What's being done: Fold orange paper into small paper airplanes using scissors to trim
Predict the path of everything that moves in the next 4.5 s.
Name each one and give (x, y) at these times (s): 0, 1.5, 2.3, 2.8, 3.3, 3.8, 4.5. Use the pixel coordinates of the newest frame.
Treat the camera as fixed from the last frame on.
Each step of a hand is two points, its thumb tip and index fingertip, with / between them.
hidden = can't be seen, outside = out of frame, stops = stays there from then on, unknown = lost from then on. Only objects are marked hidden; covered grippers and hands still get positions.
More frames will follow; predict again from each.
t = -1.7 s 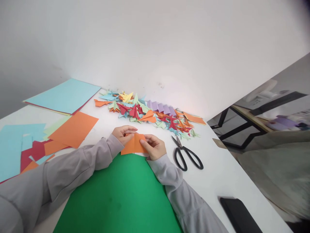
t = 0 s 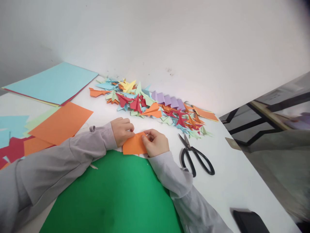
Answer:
left hand: (131, 135)/(133, 136) (132, 134)/(133, 135) (132, 135)/(134, 135) (131, 138)/(134, 136) (134, 144)/(134, 136) stops
right hand: (144, 136)/(141, 135) (142, 142)/(136, 141) (142, 142)/(137, 141) stops

